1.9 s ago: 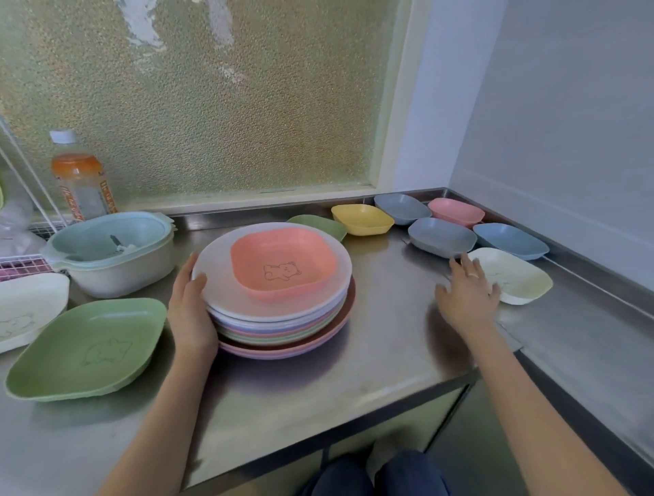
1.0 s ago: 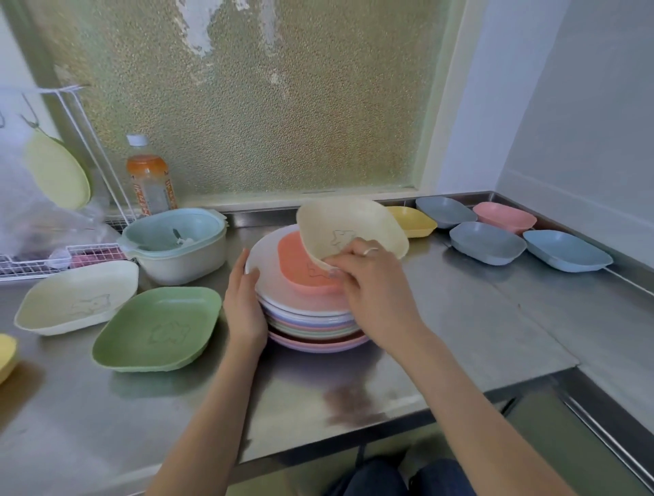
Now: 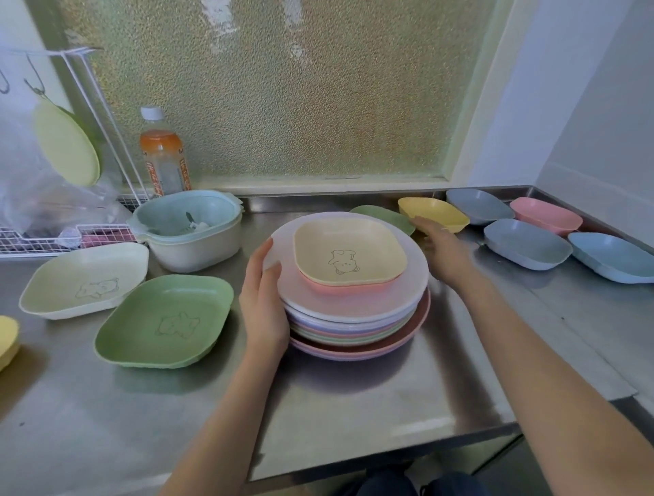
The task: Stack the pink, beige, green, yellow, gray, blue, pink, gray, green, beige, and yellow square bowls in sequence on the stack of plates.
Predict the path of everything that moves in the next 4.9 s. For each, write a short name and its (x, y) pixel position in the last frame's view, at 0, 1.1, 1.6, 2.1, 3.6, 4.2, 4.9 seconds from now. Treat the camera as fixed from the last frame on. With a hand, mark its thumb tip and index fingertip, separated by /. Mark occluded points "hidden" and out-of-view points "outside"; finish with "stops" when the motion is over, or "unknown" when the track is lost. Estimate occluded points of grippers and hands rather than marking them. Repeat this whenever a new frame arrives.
green square bowl: (385, 218) (353, 226) (345, 246) (346, 281) stops
yellow square bowl: (434, 213) (434, 213) (434, 213) (434, 215) (347, 245) (336, 278) (336, 278)
gray square bowl: (526, 243) (526, 243) (526, 243) (526, 243) (526, 243) (534, 242) (493, 245)
left hand: (272, 268)/(274, 238) (273, 269)/(275, 238) (304, 269)/(291, 225) (310, 269)/(314, 247) (312, 271)/(305, 240) stops
right hand: (427, 251)/(409, 222) (392, 259)/(397, 250) (386, 271)/(385, 273) (428, 224)/(422, 215) (375, 274)/(372, 275) (504, 252)/(506, 237) (508, 261)/(496, 250)

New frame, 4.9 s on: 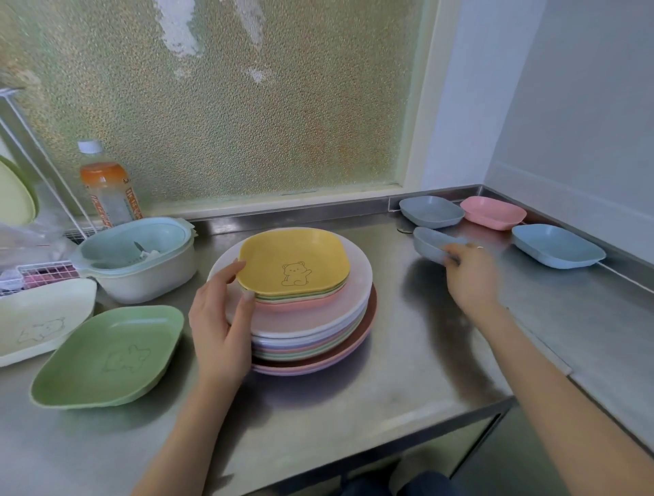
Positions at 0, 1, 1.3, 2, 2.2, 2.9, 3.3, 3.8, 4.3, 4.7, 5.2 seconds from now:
gray square bowl: (440, 245) (290, 256) (287, 267) (287, 267) (287, 267) (287, 267) (287, 267) hidden hidden hidden hidden
blue square bowl: (558, 245) (558, 245) (558, 245) (558, 241) (541, 246) (317, 216) (289, 252) (281, 261) stops
pink square bowl: (493, 212) (493, 212) (493, 212) (493, 212) (493, 212) (493, 212) (493, 212) (493, 212) (499, 209) (524, 234) (521, 277)
gray square bowl: (431, 211) (431, 211) (431, 211) (431, 211) (431, 211) (431, 211) (431, 211) (431, 211) (438, 208) (440, 229) (428, 287)
left hand: (249, 290)/(248, 261) (251, 292)/(244, 260) (250, 293)/(242, 256) (256, 295)/(244, 256) (255, 295)/(245, 255) (256, 295)/(246, 255) (247, 297)/(227, 267) (481, 262)/(481, 246) (441, 227)/(445, 208) (453, 246)/(454, 245) (438, 315)/(441, 311)
right hand: (453, 259)/(442, 250) (298, 286)/(282, 277) (422, 258)/(409, 247) (525, 267)/(535, 253) (533, 268)/(533, 259) (343, 257)/(327, 250) (310, 275)/(295, 267) (507, 239)/(499, 225) (496, 224)/(496, 211) (498, 243)/(488, 236) (518, 303)/(496, 288)

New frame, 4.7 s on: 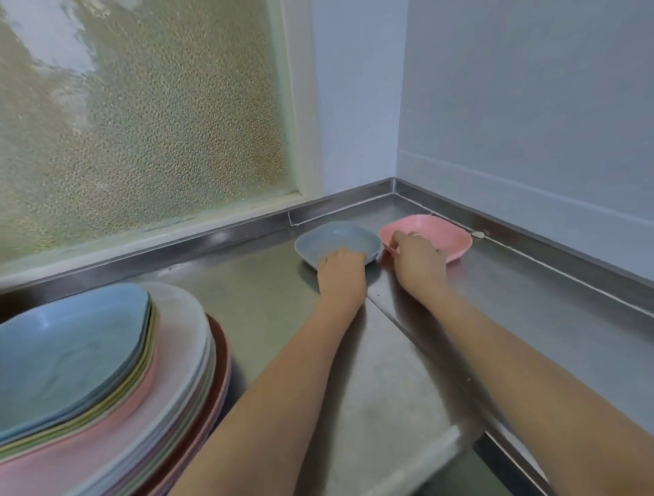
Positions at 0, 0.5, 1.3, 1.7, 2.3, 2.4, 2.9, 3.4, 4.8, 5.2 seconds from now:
pink square bowl: (426, 237) (404, 318) hidden outside hidden hidden hidden hidden hidden hidden
gray square bowl: (337, 244) (303, 342) (266, 395) (266, 395) (266, 395) (266, 395) (260, 402) outside outside hidden
left hand: (353, 262)/(358, 259) (316, 380)/(326, 369) outside outside outside outside outside outside outside outside
right hand: (405, 250)/(395, 242) (420, 337)/(394, 320) (31, 398)/(5, 404) (98, 327)/(122, 280) (117, 328)/(134, 285) (132, 319)/(154, 285) (273, 417)/(264, 417) (129, 342)/(100, 343) (19, 415)/(32, 419) outside

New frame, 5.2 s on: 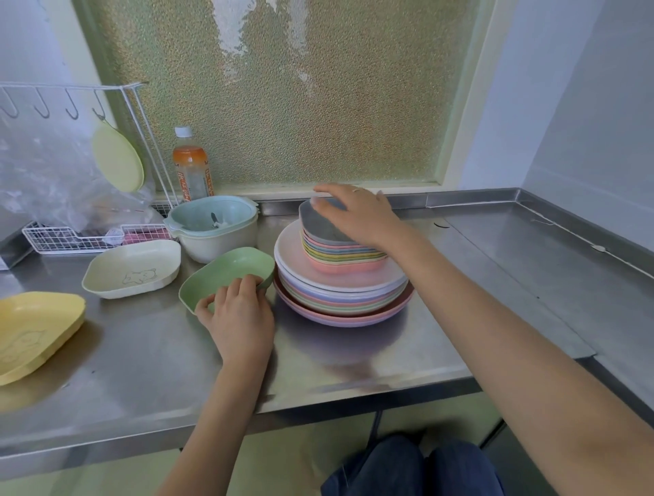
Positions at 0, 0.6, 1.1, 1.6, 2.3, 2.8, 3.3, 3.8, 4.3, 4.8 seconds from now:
gray square bowl: (329, 220) (361, 223) (361, 223) (361, 223) hidden hidden hidden hidden hidden hidden
green square bowl: (226, 277) (219, 271) (235, 247) (332, 209) (348, 218) (347, 219) (346, 219) (326, 225) stops
beige square bowl: (132, 268) (132, 268) (132, 268) (132, 268) (132, 268) (132, 268) (132, 268) (132, 268) (132, 268) (159, 301)
yellow square bowl: (31, 331) (31, 331) (31, 331) (31, 331) (31, 331) (31, 331) (31, 331) (31, 331) outside outside
left hand: (253, 296)/(254, 291) (246, 292)/(250, 284) (260, 282)/(258, 274) (303, 206)/(288, 183) (307, 221)/(307, 198) (304, 220)/(310, 197) (305, 219)/(309, 198) (144, 283)/(141, 256) (85, 336)/(95, 339) (102, 327)/(96, 336)
right hand: (311, 199)/(311, 189) (302, 211)/(289, 197) (284, 259)/(268, 255) (372, 231)/(357, 222) (388, 220)/(377, 204) (389, 223)/(378, 204) (387, 219)/(378, 201) (303, 242)/(286, 233) (167, 305)/(150, 272) (186, 315)/(189, 315)

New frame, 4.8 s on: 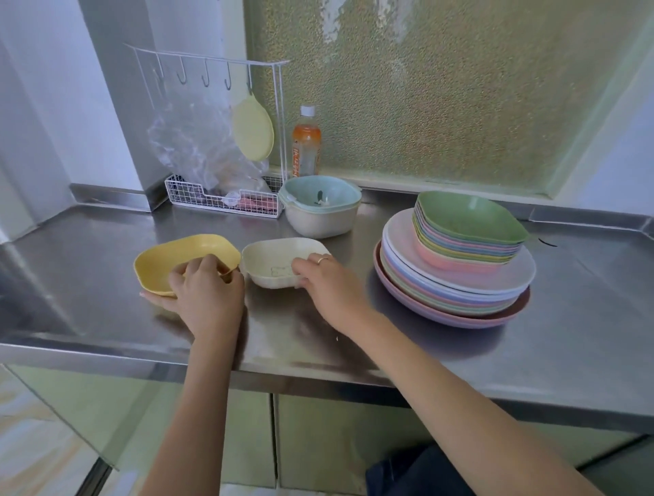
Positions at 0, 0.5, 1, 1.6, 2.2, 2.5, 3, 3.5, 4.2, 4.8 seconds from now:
pink square bowl: (460, 264) (460, 264) (460, 264) (460, 264) (460, 264) (460, 264) (460, 264) (460, 264) (462, 265) (442, 230)
beige square bowl: (285, 262) (449, 175) (488, 215) (496, 214) (524, 226) (524, 226) hidden hidden hidden hidden
yellow square bowl: (186, 262) (302, 263) (336, 270) (330, 271) (355, 232) (489, 187) (477, 210) (477, 211) (468, 212) (449, 187)
stack of round plates: (455, 278) (455, 278) (455, 278) (455, 278) (455, 278) (455, 278) (455, 278) (455, 278) (461, 283) (442, 245)
left hand: (230, 274)/(225, 281) (332, 286)/(318, 288) (353, 301)/(339, 282) (303, 275)/(275, 259) (297, 231)/(298, 223) (421, 179)/(421, 177) (422, 198)/(410, 200) (438, 192)/(434, 187) (384, 237)/(373, 228) (378, 212)/(370, 202)
right hand: (302, 279)/(305, 280) (466, 210)/(462, 207) (483, 237)/(486, 243) (489, 235)/(492, 234) (380, 270)/(369, 260) (509, 224)/(496, 216) (505, 228)/(496, 227) (530, 198)/(525, 184) (531, 268)/(523, 260) (501, 231)/(509, 221)

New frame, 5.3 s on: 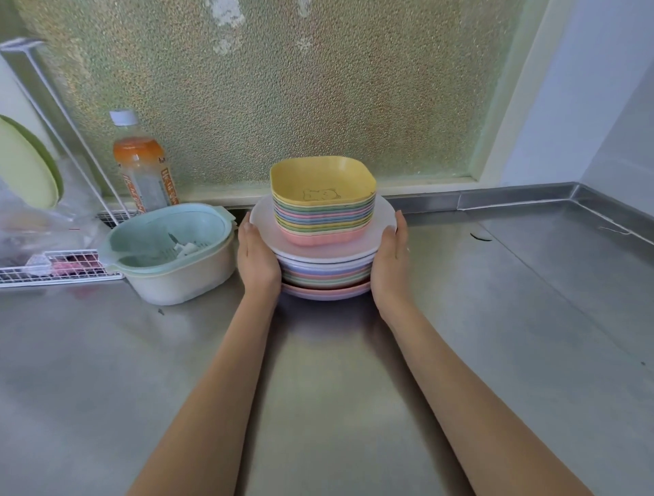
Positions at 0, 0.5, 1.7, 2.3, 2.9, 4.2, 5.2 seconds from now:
pink square bowl: (323, 238) (322, 238) (292, 238) (327, 242) (327, 241) (321, 239) (319, 239)
left hand: (248, 226)/(260, 207) (247, 226)/(255, 207) (252, 204)/(248, 181) (275, 186)/(285, 179) (277, 189)/(284, 198) (261, 179)/(270, 172) (255, 236)/(245, 215)
right hand: (394, 227)/(401, 208) (394, 227)/(400, 210) (292, 216)/(297, 184) (348, 210)/(359, 205) (368, 201)/(375, 175) (372, 182)/(366, 159) (405, 223)/(397, 221)

